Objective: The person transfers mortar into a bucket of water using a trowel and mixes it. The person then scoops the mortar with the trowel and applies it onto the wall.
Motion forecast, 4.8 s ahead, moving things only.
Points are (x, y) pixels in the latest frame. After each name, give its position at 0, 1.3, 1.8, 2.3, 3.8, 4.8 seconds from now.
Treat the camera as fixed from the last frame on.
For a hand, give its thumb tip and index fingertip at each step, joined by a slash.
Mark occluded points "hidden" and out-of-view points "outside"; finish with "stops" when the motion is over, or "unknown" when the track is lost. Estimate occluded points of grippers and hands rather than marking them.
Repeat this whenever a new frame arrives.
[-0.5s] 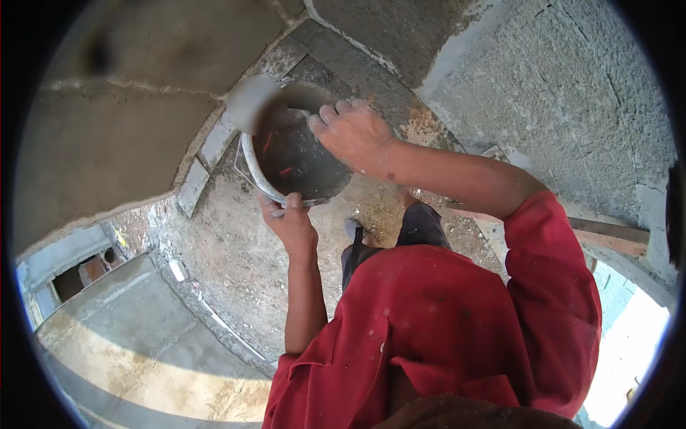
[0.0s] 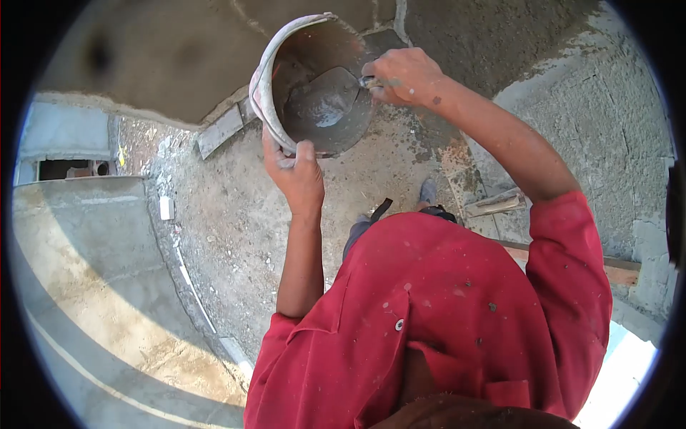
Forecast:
mortar-coated grey bucket: (313, 86) (362, 58) (329, 27) (252, 47) (328, 37) (272, 8)
metal masonry trowel: (337, 92) (423, 8) (341, 27) (274, 20) outside (293, 8)
left hand: (305, 144)/(281, 113) (350, 78)/(336, 70) (317, 64)/(300, 45) (250, 103)/(226, 79) (317, 54)/(308, 48) (262, 41)/(243, 20)
right hand: (381, 98)/(373, 78) (460, 27)/(452, 14) (373, 45)/(365, 33) (309, 27)/(304, 19) outside (324, 9)/(315, 3)

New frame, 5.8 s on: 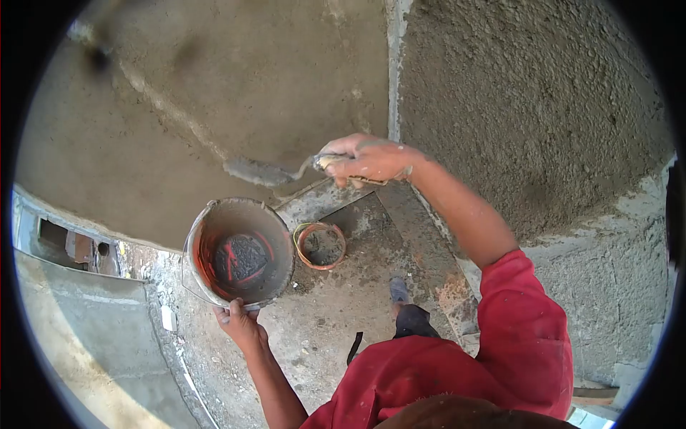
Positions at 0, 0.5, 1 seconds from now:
mortar-coated grey bucket: (240, 253) (268, 284) (255, 294)
metal masonry trowel: (279, 173) outside hidden
left hand: (239, 302)/(220, 288) (267, 324)/(250, 314) (247, 321)/(242, 312)
right hand: (330, 172)/(325, 166) (476, 10)/(471, 12) (448, 382)/(450, 383)

